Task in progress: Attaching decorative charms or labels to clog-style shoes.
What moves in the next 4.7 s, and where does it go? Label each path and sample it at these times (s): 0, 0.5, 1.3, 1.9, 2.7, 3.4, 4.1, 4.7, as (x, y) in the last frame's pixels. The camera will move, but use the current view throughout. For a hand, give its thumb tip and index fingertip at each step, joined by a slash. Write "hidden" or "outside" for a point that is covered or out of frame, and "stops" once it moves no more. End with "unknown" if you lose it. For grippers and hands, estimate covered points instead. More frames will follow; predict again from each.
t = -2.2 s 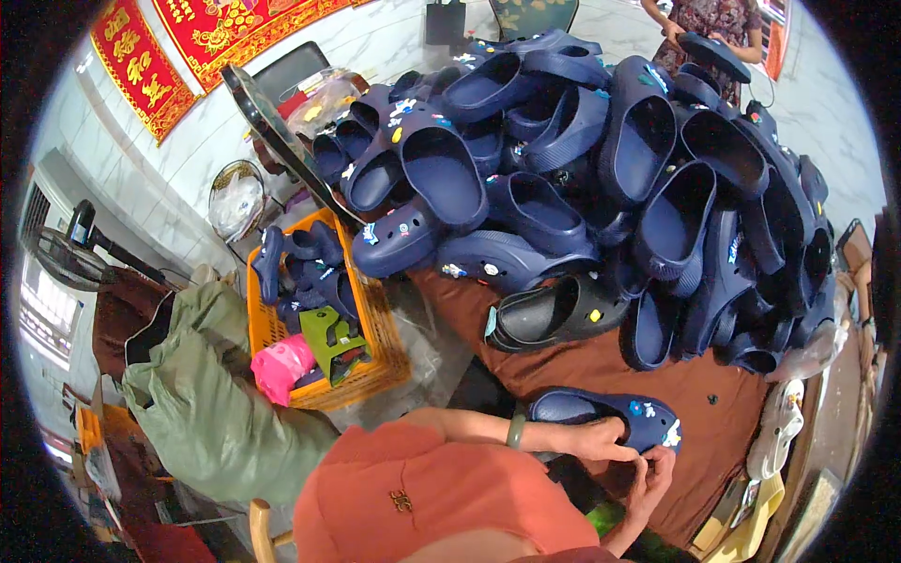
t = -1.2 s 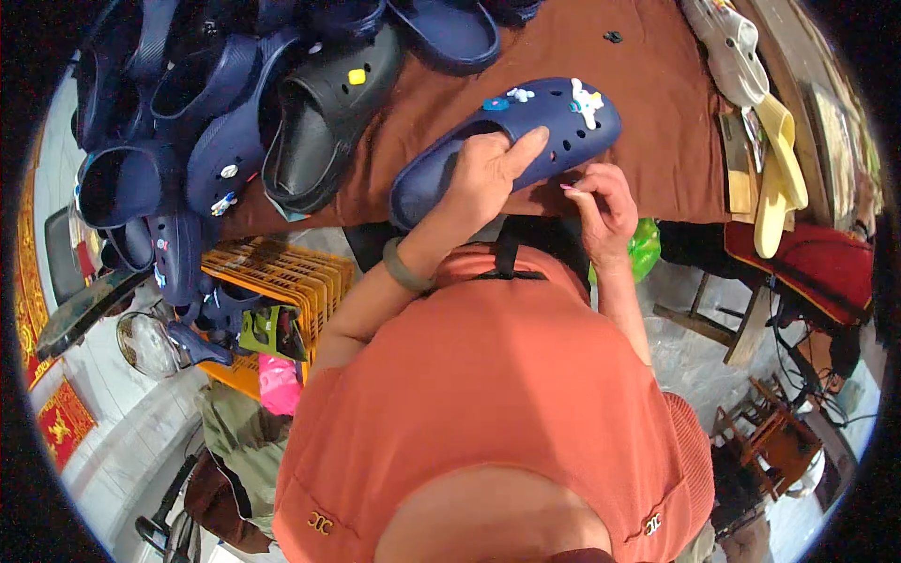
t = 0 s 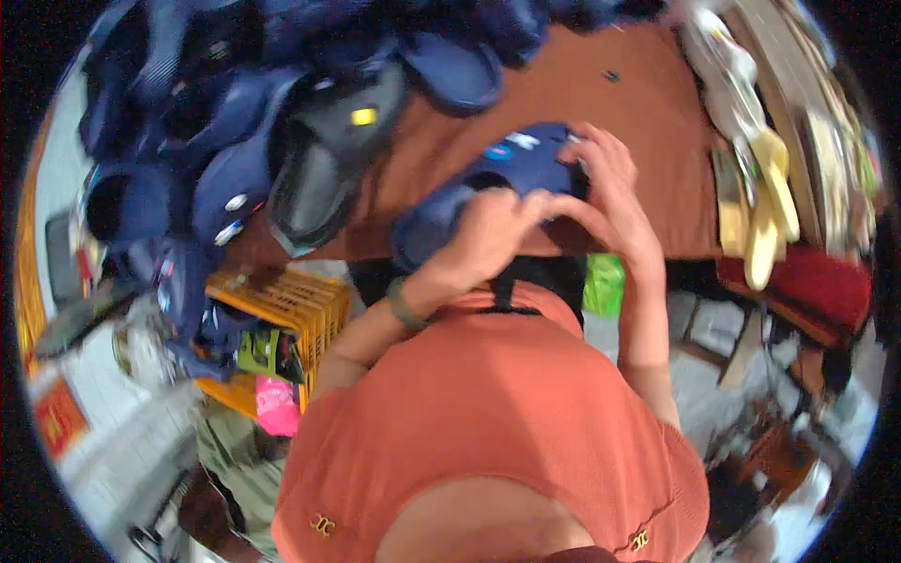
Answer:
navy clog with charms: (493, 183) (496, 183) (510, 191) (513, 187) (496, 186) (519, 189) (516, 192) (518, 196)
black and white charm: (611, 76) (611, 76) hidden hidden (634, 203) (589, 191) (581, 195) (590, 192)
left hand: (551, 227)/(561, 203) (580, 211)/(557, 197) (575, 205)/(546, 198) (576, 203)/(547, 196) (548, 208)/(538, 198) (560, 218)/(544, 214) (561, 219)/(542, 218) (545, 238)/(547, 217)
right hand: (554, 204)/(575, 155) (596, 166)/(590, 136) (634, 84)/(626, 80) (628, 84)/(631, 75) (640, 208)/(643, 198) (591, 202)/(597, 192) (590, 208)/(592, 197) (601, 204)/(604, 193)

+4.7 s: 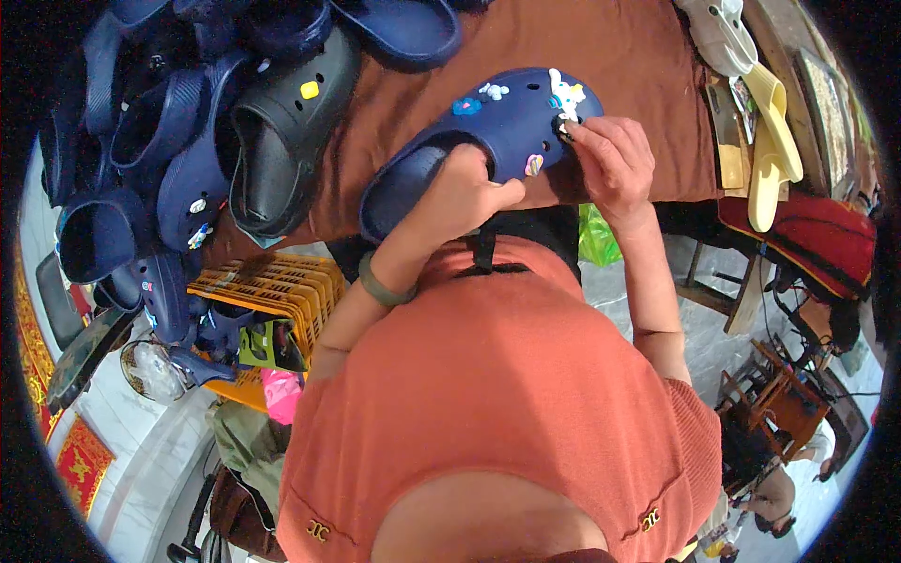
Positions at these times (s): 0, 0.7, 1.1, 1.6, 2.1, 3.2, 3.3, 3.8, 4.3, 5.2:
navy clog with charms: (480, 144) (477, 143) (474, 142) (473, 143) (473, 141) (483, 148) (482, 149) (480, 142) (481, 155) (499, 139)
black and white charm: (562, 127) (562, 128) (561, 130) (557, 132) (560, 136) (570, 150) stops
left hand: (518, 185)/(518, 162) (511, 190)/(519, 162) (508, 188)/(508, 173) (525, 183)/(534, 139) (534, 181)/(548, 143) (543, 195)/(545, 164) (542, 196)/(546, 163) (544, 190)/(545, 153) (552, 180)/(537, 173) (410, 197)/(395, 181)
right hand: (578, 139)/(578, 126) (585, 143)/(574, 128) (595, 147)/(572, 127) (589, 149)/(567, 136) (578, 145)/(574, 132) (573, 152)/(573, 74) (573, 147)/(571, 77) (590, 135)/(557, 74) (574, 121)/(570, 83) (627, 75)/(605, 62)

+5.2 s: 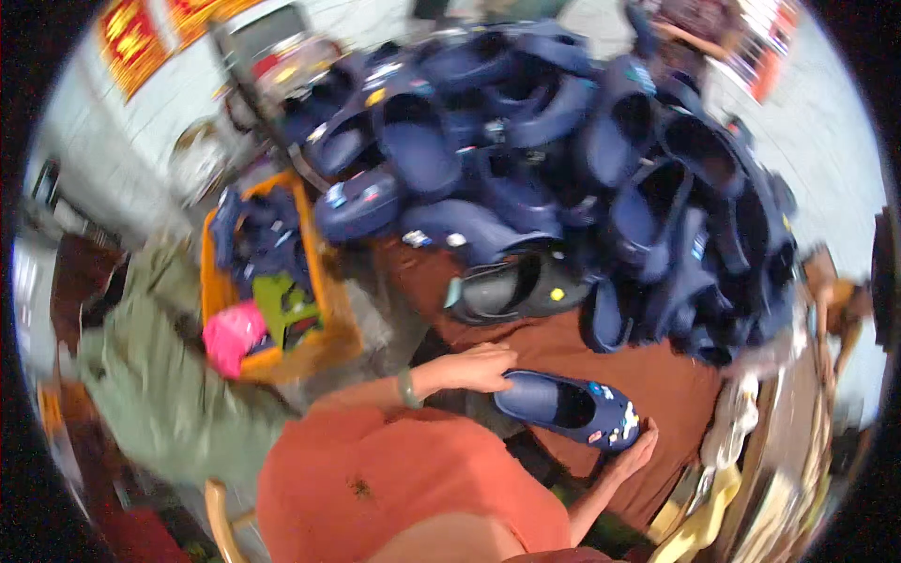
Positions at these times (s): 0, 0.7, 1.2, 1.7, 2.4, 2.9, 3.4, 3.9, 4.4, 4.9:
navy clog with charms: (567, 408) (690, 138) (668, 74) (674, 105) (674, 105) (674, 105) (674, 105) (674, 105) (674, 105) hidden
navy clog with charms: (779, 274) (779, 274) (779, 274) (779, 274) (778, 306) (637, 406) (598, 398) (588, 391) stops
blue "Alice" label charm: hidden hidden hidden hidden (822, 265) (822, 265) (822, 265) (753, 342) (656, 410) (685, 392)
left hand: (511, 386)/(509, 371) (620, 131)/(624, 109) (680, 79)/(650, 73) (761, 281)/(733, 264) (728, 324)/(733, 316) (548, 386)/(571, 375) (555, 391)/(564, 379) (597, 417)/(607, 404) (597, 418)/(605, 412) (600, 419)/(610, 411)
right hand: (653, 430)/(648, 417) (638, 428)/(633, 424) (632, 422)/(630, 421) (625, 417)/(624, 418) (621, 417)/(621, 418) (670, 444)/(670, 427) (608, 425)/(638, 405) (624, 409)/(641, 395) (645, 402)/(648, 406) (676, 381)/(680, 386)

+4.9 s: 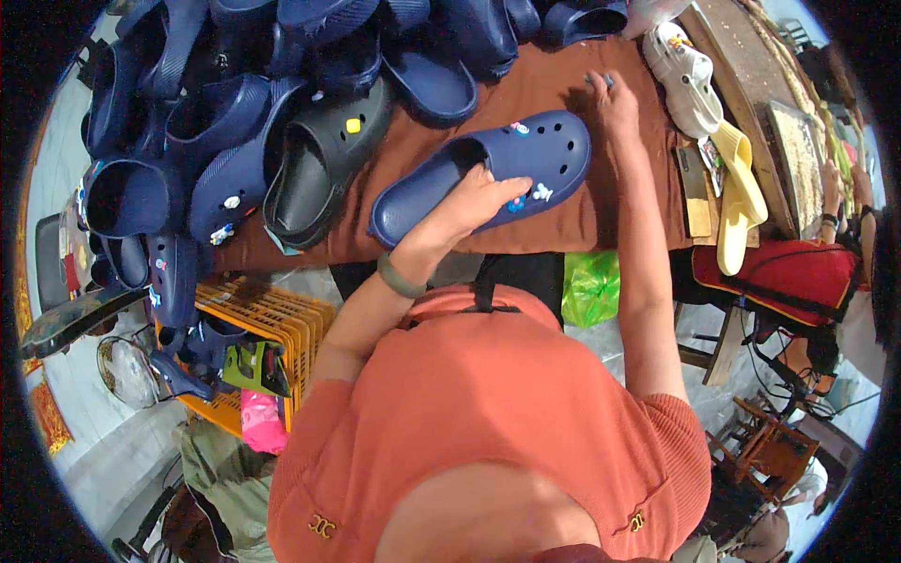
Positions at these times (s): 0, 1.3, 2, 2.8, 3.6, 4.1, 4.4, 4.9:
blue "Alice" label charm: (608, 82) (575, 67) stops
small white figure charm: (542, 191) (542, 191) (544, 189) hidden (602, 67) stops
left hand: (532, 185)/(537, 167) (529, 167)/(533, 157) (524, 168)/(528, 155) (529, 171)/(536, 156) (517, 153)/(519, 158) (504, 147)/(512, 162) (509, 150)/(516, 164) (512, 152)/(518, 161)
right hand: (587, 76)/(597, 78) (550, 77)/(548, 73) (521, 200)/(519, 136) (545, 150)/(543, 119) (522, 175)/(524, 109) (493, 190)/(504, 142) (511, 163)/(518, 135) (604, 75)/(608, 77)

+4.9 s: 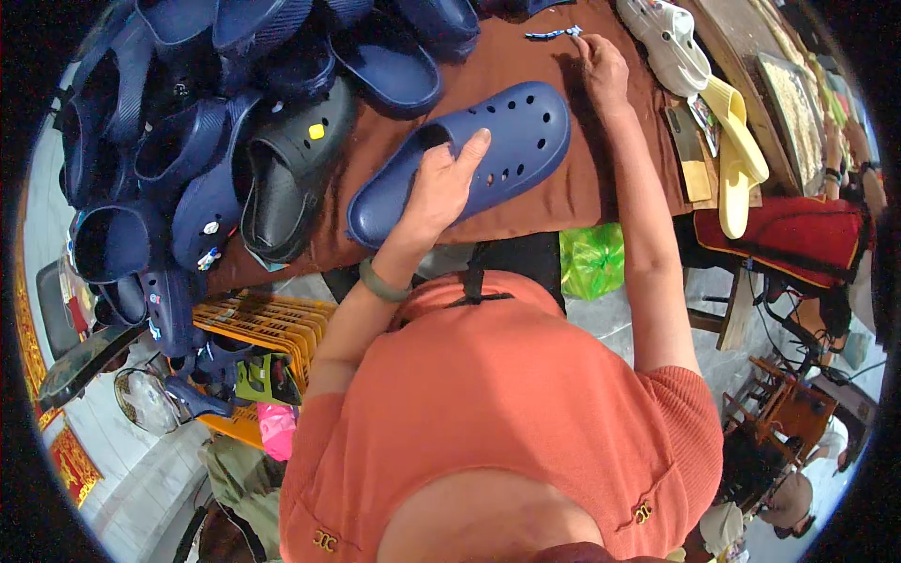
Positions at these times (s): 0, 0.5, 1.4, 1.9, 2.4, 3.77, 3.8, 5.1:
blue "Alice" label charm: (546, 34) (546, 34) (551, 57) (566, 71) (574, 73) (539, 108) (540, 107) (545, 117)
round blue and pink charm: (618, 60) (618, 60) (618, 60) (618, 60) (618, 60) (618, 60) (618, 60) (589, 96)
left hand: (482, 134)/(491, 141) (481, 137)/(489, 145) (484, 135)/(498, 145) (487, 134)/(502, 138) (495, 155)/(506, 139) (501, 158)/(510, 143) (500, 157)/(510, 143) (478, 132)/(480, 174)
right hand: (574, 38)/(579, 40) (583, 75)/(592, 61) (562, 64)/(562, 52) (567, 79)/(571, 65) (575, 83)/(574, 72) (547, 140)/(552, 118) (549, 137)/(552, 117) (596, 108)/(597, 100)

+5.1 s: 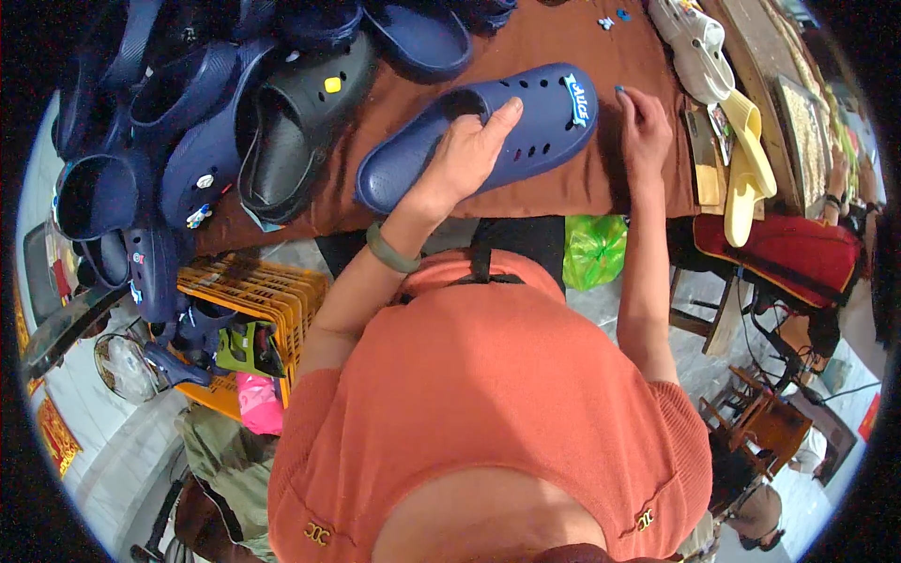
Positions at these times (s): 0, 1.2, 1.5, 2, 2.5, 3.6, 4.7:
round blue and pink charm: (619, 89) (543, 145) (545, 146) stops
blue flower charm: (624, 15) (624, 15) (624, 15) (624, 15) (623, 27) (552, 60) (555, 158)
left hand: (510, 105)/(502, 148) (510, 113)/(503, 149) (510, 111)/(515, 135) (512, 117)/(515, 129) (515, 118)/(524, 105) (518, 119)/(527, 103) (517, 112)/(512, 137)
right hand: (624, 101)/(626, 94) (548, 187)/(543, 146) (551, 182)/(550, 148) (625, 32)/(640, 21) (616, 33)/(619, 27) (564, 65)/(565, 54) (562, 158)/(560, 145)

